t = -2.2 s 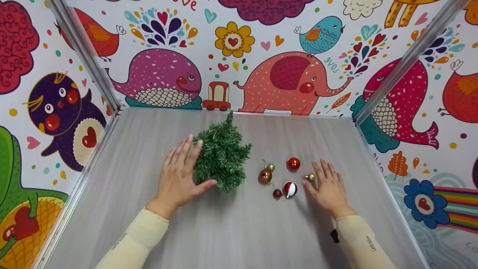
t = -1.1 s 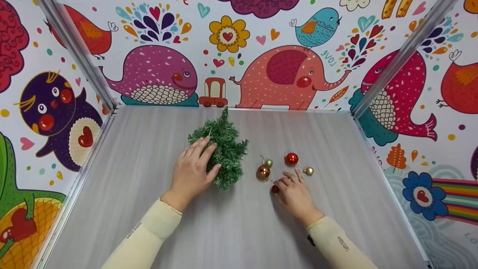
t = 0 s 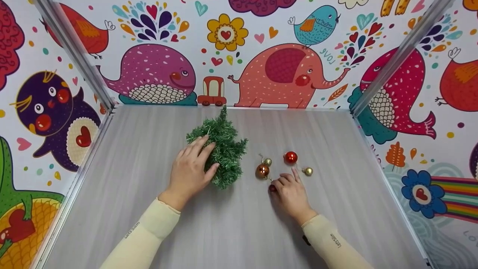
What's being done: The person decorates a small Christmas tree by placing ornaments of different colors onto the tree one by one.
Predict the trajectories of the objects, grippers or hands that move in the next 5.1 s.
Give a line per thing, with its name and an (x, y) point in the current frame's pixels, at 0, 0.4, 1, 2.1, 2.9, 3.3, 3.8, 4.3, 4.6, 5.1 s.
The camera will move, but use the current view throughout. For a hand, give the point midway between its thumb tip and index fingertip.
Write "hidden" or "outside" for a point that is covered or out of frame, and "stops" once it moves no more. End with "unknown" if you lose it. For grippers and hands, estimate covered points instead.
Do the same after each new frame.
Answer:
small dark red ball ornament: (273, 188) (265, 187) (252, 187) (243, 186) (240, 186) (238, 185) (238, 186) (238, 190) (236, 192) (226, 198)
left hand: (216, 156) (216, 156) (216, 156) (215, 159) (215, 161) (217, 183) (223, 191) stops
right hand: (273, 191) (266, 191) (251, 190) (243, 190) (240, 190) (239, 190) (239, 190) (238, 194) stops

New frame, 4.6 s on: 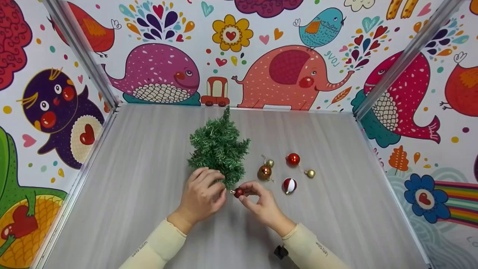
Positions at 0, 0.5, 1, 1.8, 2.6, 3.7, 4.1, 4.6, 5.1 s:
small dark red ball ornament: (239, 193) (228, 198) (227, 199) (232, 194) (231, 195) (230, 192) stops
right hand: (240, 196) (238, 197) (235, 194) (231, 194) (231, 193) (235, 191) stops

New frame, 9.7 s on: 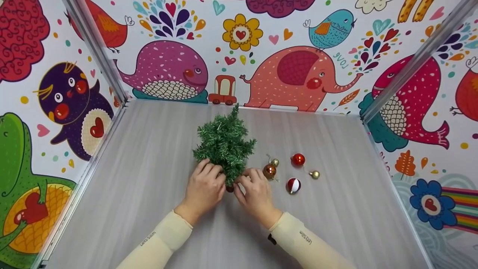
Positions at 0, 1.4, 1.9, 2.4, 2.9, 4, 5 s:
left hand: (222, 182) (221, 185) (223, 184) (228, 180) (230, 177) (226, 180) (216, 183)
right hand: (236, 186) (240, 187) (243, 187) (254, 186) (274, 185) (294, 187) (295, 187)

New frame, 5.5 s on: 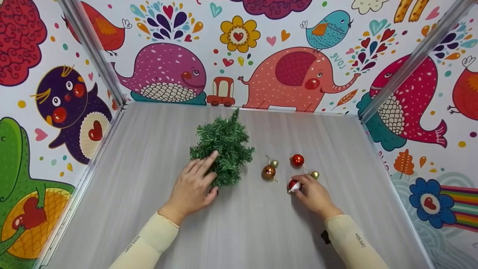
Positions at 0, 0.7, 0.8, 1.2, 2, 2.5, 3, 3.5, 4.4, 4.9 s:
red and white ball ornament: (294, 186) (274, 181) (269, 181) (254, 179) (240, 180) (238, 180) (240, 183) (238, 187) (230, 195) (235, 187)
left hand: (214, 185) (215, 185) (215, 185) (216, 185) (219, 184) (225, 186) (223, 183) (225, 180) (226, 180) (224, 176)
right hand: (294, 188) (275, 184) (270, 184) (255, 183) (241, 183) (240, 184) (242, 186) (239, 188) (230, 187) (236, 178)

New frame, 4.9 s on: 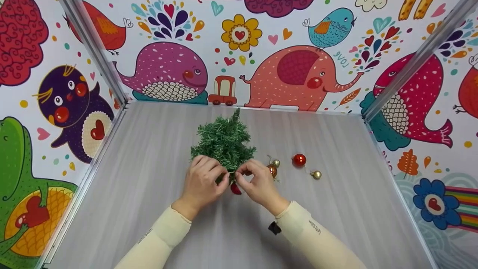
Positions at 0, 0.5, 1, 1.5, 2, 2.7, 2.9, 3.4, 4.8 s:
right hand: (237, 178) (236, 170) (234, 170) (236, 175) (239, 172) (264, 179) (270, 181) (277, 179) (270, 174)

